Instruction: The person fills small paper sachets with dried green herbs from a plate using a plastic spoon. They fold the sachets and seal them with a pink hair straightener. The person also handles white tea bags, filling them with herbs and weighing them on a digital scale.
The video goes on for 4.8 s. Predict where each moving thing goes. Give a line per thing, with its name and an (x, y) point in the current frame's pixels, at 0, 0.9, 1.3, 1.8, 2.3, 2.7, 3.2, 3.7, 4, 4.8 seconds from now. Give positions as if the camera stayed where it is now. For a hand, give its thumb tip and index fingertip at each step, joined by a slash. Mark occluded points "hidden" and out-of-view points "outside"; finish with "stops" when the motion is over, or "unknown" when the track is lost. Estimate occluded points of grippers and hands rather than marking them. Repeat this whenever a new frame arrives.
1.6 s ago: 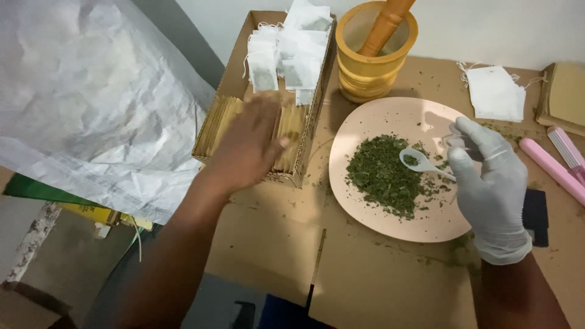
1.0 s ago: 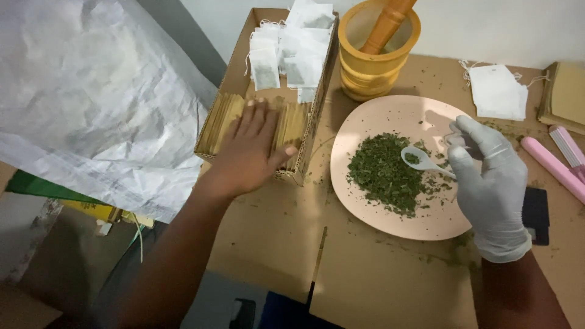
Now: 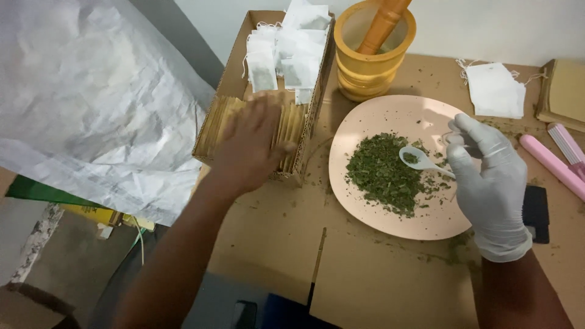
left hand: (296, 143)/(281, 94) (303, 147)/(288, 105) (347, 140)/(336, 86) (414, 137)/(398, 95) (403, 138)/(394, 109) stops
right hand: (459, 144)/(457, 118) (462, 139)/(461, 118) (461, 140)/(462, 117) (447, 143)/(461, 118) (437, 146)/(448, 123) (436, 146)/(445, 124) stops

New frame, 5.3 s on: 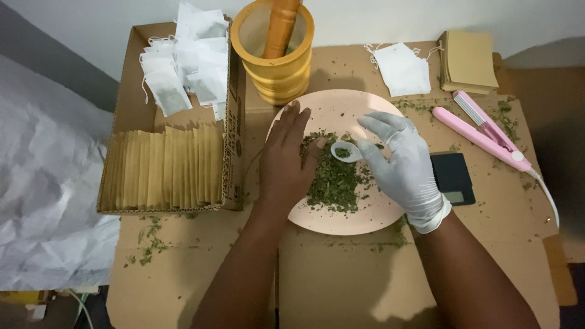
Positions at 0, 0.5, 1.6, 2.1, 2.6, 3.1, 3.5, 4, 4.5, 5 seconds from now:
right hand: (358, 138)/(360, 116) (359, 139)/(362, 116) (360, 139)/(361, 115) (362, 137)/(363, 115) (360, 140)/(362, 118) (355, 144)/(355, 121) (351, 148)/(352, 123) (357, 142)/(357, 120) stops

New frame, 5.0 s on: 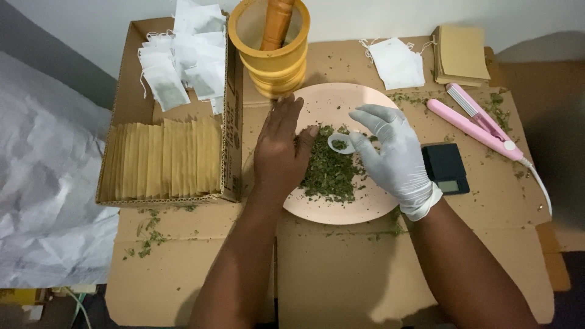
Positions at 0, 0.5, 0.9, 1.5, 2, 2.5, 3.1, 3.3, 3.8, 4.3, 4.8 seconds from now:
white tea bag filled with herbs: (167, 89) (167, 89) (167, 89) (167, 89) (167, 89) (167, 89) (167, 89) (168, 89) (171, 89) (170, 83) (190, 86)
left hand: (314, 126)/(299, 101) (314, 126)/(300, 100) (314, 126)/(300, 100) (313, 126)/(299, 101) (314, 126)/(300, 100) (314, 126)/(300, 100) (260, 118)/(258, 95) (122, 42)/(129, 25) (144, 84)/(153, 70) (142, 81)/(153, 78) (177, 79)/(173, 74)
right hand: (352, 134)/(353, 113) (351, 133)/(353, 114) (352, 133)/(354, 112) (353, 132)/(353, 112) (353, 130)/(354, 110) (353, 130)/(353, 110) (347, 137)/(346, 115) (351, 137)/(347, 115) (357, 141)/(353, 116) (359, 137)/(355, 114) (361, 144)/(360, 122)

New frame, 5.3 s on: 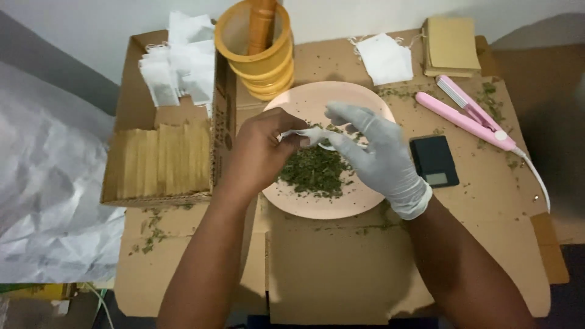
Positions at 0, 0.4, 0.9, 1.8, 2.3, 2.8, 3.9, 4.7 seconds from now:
white tea bag filled with herbs: (306, 138) (318, 152) (314, 155) (312, 127) stops
right hand: (326, 135)/(328, 108) (329, 136)/(330, 108) (323, 142)/(319, 119) (398, 113)/(396, 91) (471, 181)/(462, 171) (469, 184)/(452, 176) (469, 181)/(462, 165) (464, 165)/(456, 150)

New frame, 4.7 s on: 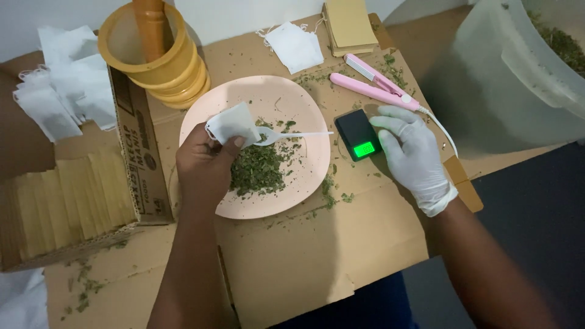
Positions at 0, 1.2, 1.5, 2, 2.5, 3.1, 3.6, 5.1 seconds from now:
right hand: (382, 131)/(373, 120) (371, 133)/(356, 126) (403, 126)/(375, 105) (409, 124)/(376, 105) (375, 131)/(353, 125) (374, 131)/(354, 127) (373, 133)/(353, 124) (354, 137)/(355, 109)

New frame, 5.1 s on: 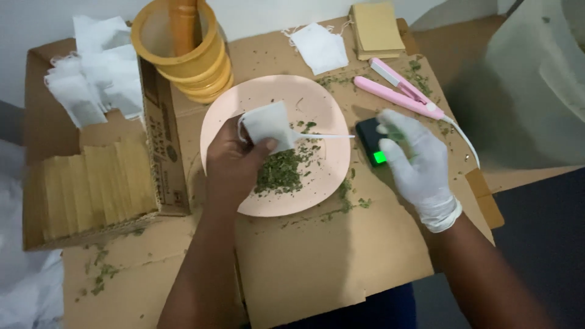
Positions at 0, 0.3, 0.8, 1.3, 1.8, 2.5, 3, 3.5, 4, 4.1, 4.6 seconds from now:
white tea bag filled with herbs: (269, 128) (274, 127) (281, 123) (280, 127) (277, 127) (287, 130) (282, 130) (281, 134) stops
left hand: (267, 139)/(255, 120) (275, 138)/(260, 114) (266, 131)/(256, 115) (254, 125)/(262, 124) (266, 134)/(259, 128) (227, 123)/(226, 105) (244, 127)/(247, 116) (263, 135)/(253, 123) (268, 136)/(258, 120) (270, 135)/(262, 121) (274, 135)/(262, 121)
right hand: (379, 141)/(383, 113) (302, 145)/(307, 117) (298, 138)/(302, 115) (295, 143)/(302, 116) (293, 144)/(296, 118) (301, 148)/(307, 116) (302, 145)/(307, 115) (297, 149)/(301, 119) (294, 152)/(298, 121) (295, 152)/(298, 121) (292, 153)/(294, 119)

